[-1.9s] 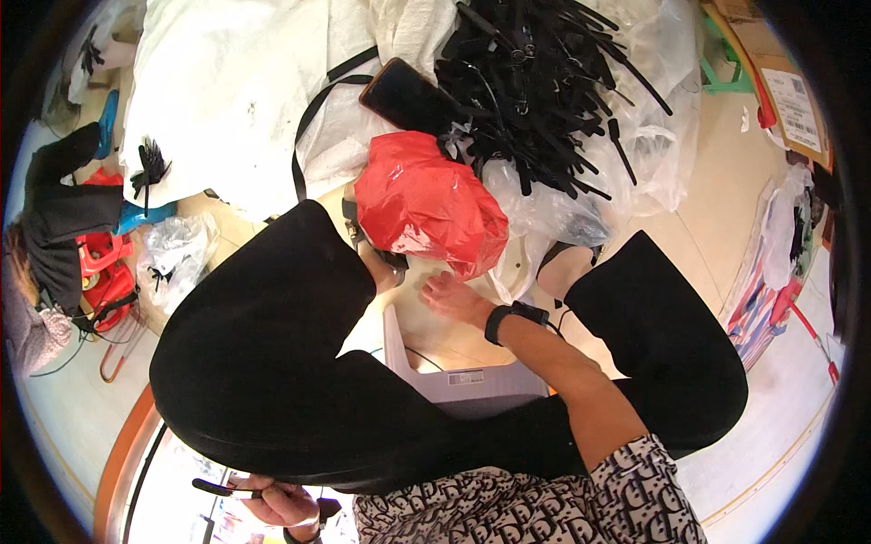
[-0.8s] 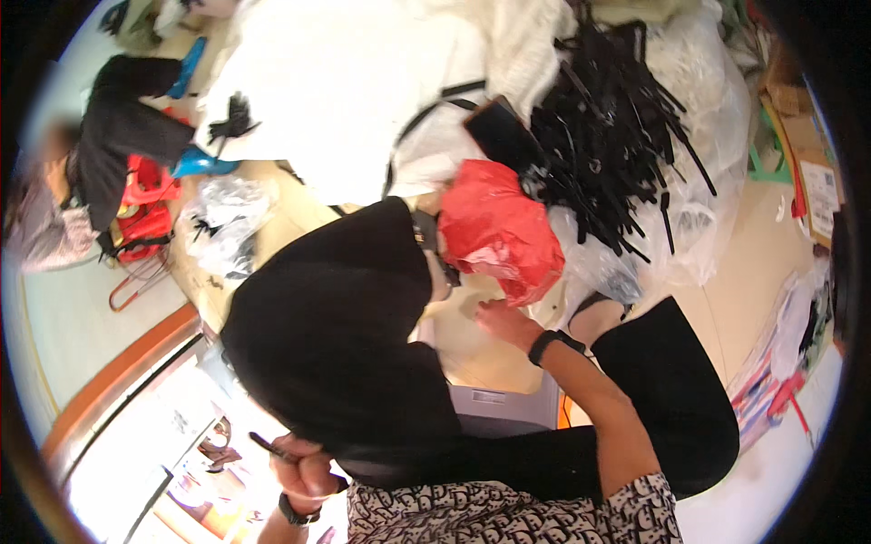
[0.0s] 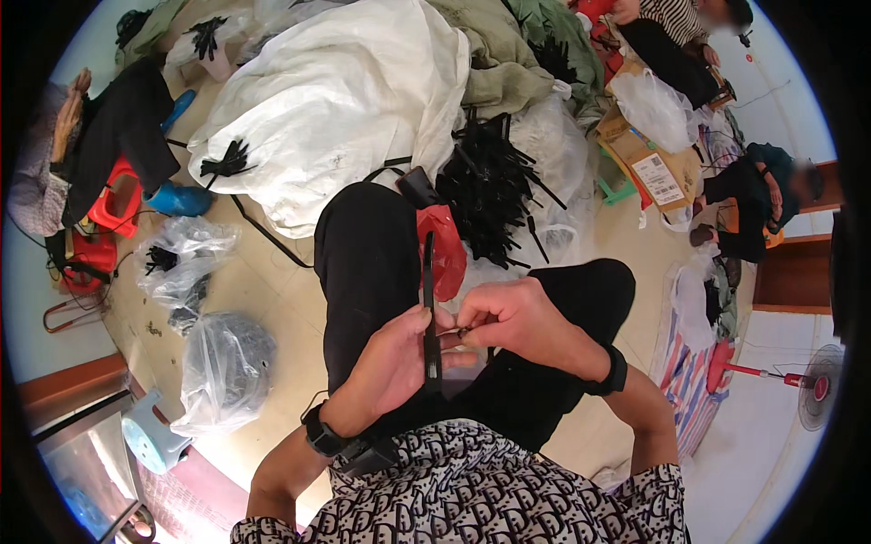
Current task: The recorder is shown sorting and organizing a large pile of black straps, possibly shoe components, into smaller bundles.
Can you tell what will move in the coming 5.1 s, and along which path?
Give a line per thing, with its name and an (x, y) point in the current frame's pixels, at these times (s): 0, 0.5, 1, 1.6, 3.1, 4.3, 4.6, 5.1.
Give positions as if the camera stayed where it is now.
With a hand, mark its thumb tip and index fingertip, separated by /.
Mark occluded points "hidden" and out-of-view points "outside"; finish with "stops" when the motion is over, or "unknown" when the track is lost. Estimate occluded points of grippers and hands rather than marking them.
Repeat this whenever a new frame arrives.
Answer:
black strap: (430, 313) (457, 319) (496, 333) (487, 356) (496, 376) (482, 374) stops
small metal buckle: (461, 332) hidden hidden hidden (470, 359) (465, 374) (469, 374) (487, 375)
left hand: (430, 310)/(450, 322) (445, 317)/(469, 315) (491, 334)/(505, 337) (468, 349)/(476, 351) (470, 360)/(484, 344) (459, 371)/(471, 361) (467, 365)/(474, 359) (481, 383)/(491, 359)
right hand: (471, 338)/(470, 325) (468, 363)/(464, 352) (530, 338)/(526, 323) (494, 376)/(495, 346) (502, 388)/(507, 376) (485, 386)/(485, 372) (485, 381)/(484, 374) (495, 381)/(492, 370)

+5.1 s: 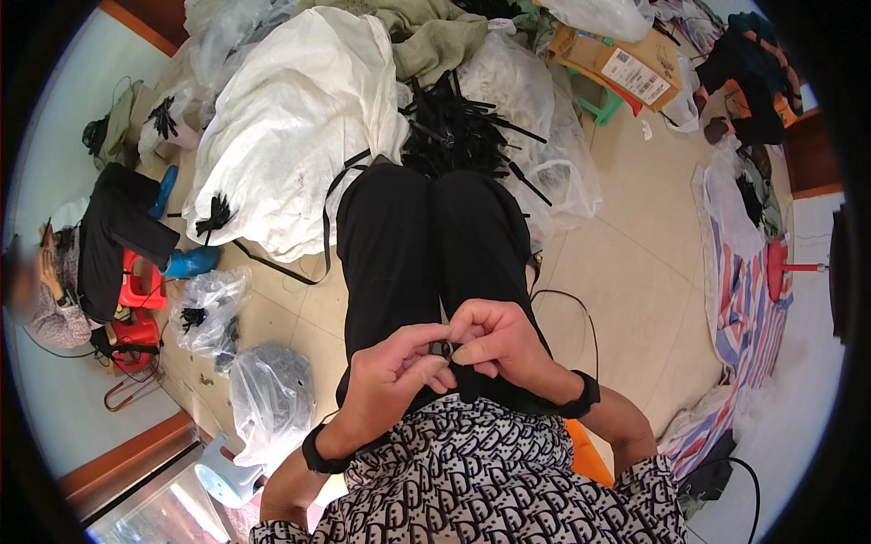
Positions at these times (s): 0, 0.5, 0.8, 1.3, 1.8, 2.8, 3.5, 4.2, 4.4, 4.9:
black strap: (441, 350) (438, 337) (438, 345) (431, 344) (429, 361) hidden hidden (471, 370) (473, 378) (478, 370)
small metal buckle: (445, 350) (445, 338) (445, 345) (452, 346) hidden hidden hidden (457, 375) (457, 383) (464, 375)
left hand: (437, 360)/(447, 330) (421, 347)/(425, 318) (423, 356)/(431, 324) (443, 358)/(448, 326) (442, 367)/(447, 342) (462, 370)/(460, 354) (463, 392)/(459, 382) (477, 388)/(475, 357) (478, 395)/(476, 365) (481, 384)/(480, 353)
right hand: (455, 355)/(452, 343) (458, 351)/(453, 331) (461, 352)/(460, 342) (460, 353)/(461, 343) (444, 356)/(441, 358) (471, 374)/(481, 362) (461, 391)/(488, 389) (488, 389)/(500, 377) (486, 396)/(490, 387) (499, 381)/(499, 374)

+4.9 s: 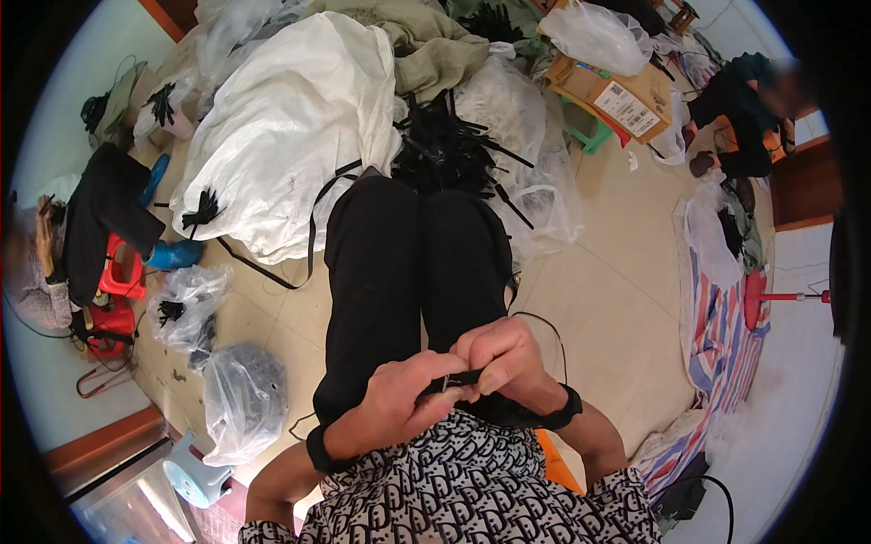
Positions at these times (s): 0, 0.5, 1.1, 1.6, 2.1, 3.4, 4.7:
black strap: (459, 379) (459, 384) (460, 384) (458, 368) (464, 361) (455, 366) (456, 339)
small metal buckle: (445, 384) (445, 385) (446, 389) (446, 376) (447, 364) hidden (440, 337)
left hand: (461, 393)/(463, 364) (464, 396)/(463, 369) (454, 392)/(458, 372) (444, 371)/(453, 349) (458, 376)/(458, 351) (448, 379)/(450, 356) (437, 345)/(436, 320)
right hand: (478, 391)/(479, 384) (471, 407)/(476, 390) (472, 402)/(475, 389) (470, 384)/(479, 375) (477, 378)/(486, 364) (465, 377)/(472, 368) (466, 351)/(473, 345)

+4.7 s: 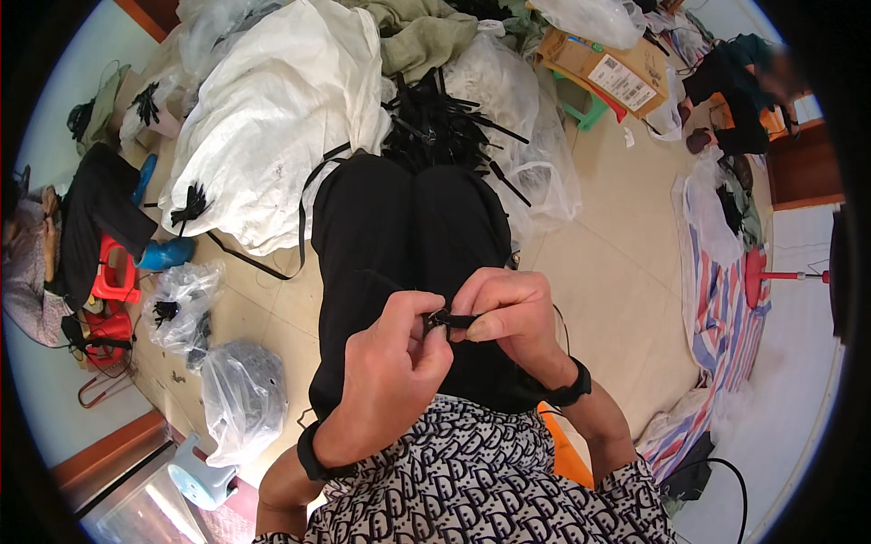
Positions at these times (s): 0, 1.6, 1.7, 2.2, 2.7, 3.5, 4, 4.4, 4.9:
black strap: (456, 321) (458, 316) (456, 316) (454, 310) (452, 305) (447, 339) (435, 352) (435, 343) (435, 333)
left hand: (436, 328)/(433, 301) (431, 318)/(430, 305) (432, 318)/(431, 305) (434, 314)/(429, 303) (438, 308)/(432, 300) (439, 332)/(435, 323) (439, 337)/(437, 331) (436, 339)/(444, 325) (428, 327)/(436, 318)

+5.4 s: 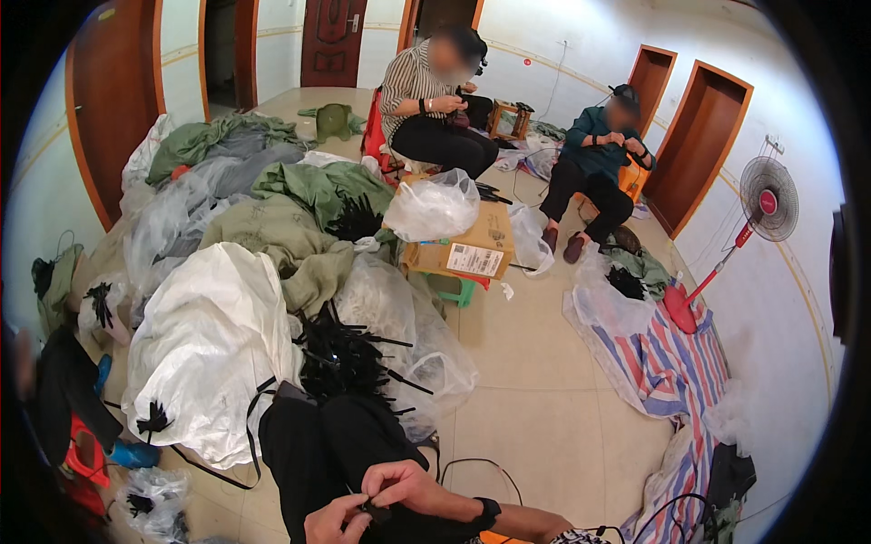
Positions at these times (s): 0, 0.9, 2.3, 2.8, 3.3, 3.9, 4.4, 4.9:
black strap: (374, 510) (361, 494) (382, 508) (380, 507) (383, 513) (377, 522) (371, 524) (375, 530)
small metal buckle: (367, 506) (359, 502) (381, 509) (381, 505) (384, 509) (378, 513) (372, 517) (375, 522)
left hand: (363, 513)/(364, 499) (354, 502)/(356, 496) (371, 509)/(374, 503) (371, 506)/(377, 501) (375, 508)/(380, 505) (373, 513)/(376, 507) (373, 511)/(378, 514) (373, 517)/(380, 519)
right hand: (377, 504)/(375, 497) (370, 489)/(349, 485) (394, 507)/(387, 494) (388, 504)/(367, 496) (386, 505)/(372, 501) (387, 507)/(367, 503) (380, 516)/(367, 510) (387, 521)/(379, 516)

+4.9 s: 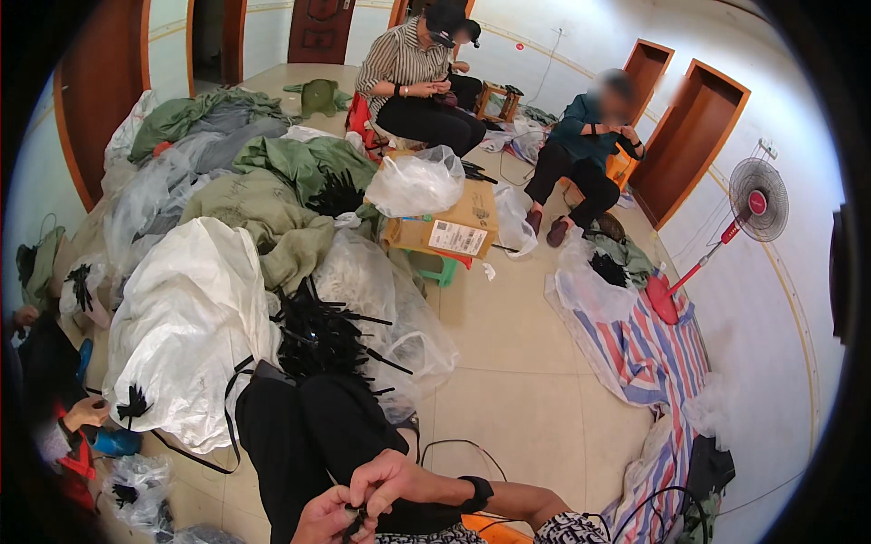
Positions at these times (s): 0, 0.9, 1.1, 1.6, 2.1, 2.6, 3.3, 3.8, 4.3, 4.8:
black strap: (357, 520) (346, 500) (347, 498) (352, 492) (356, 485) (360, 485) (359, 506) (367, 341) hidden hidden
left hand: (354, 506)/(362, 508) (338, 492)/(340, 481) (337, 495)/(337, 483) (332, 487)/(329, 472) (348, 495)/(353, 480) (350, 493)/(351, 485) (322, 518)/(323, 516) (296, 525)/(301, 525) (273, 532)/(278, 531) (265, 517)/(271, 517)
right hand: (369, 510)/(360, 504) (352, 508)/(349, 491) (351, 503)/(350, 491) (336, 501)/(334, 493) (360, 472)/(355, 469) (365, 480)/(362, 471) (392, 487)/(387, 479) (382, 346)/(375, 329) (409, 362)/(399, 358) (418, 326)/(409, 317)

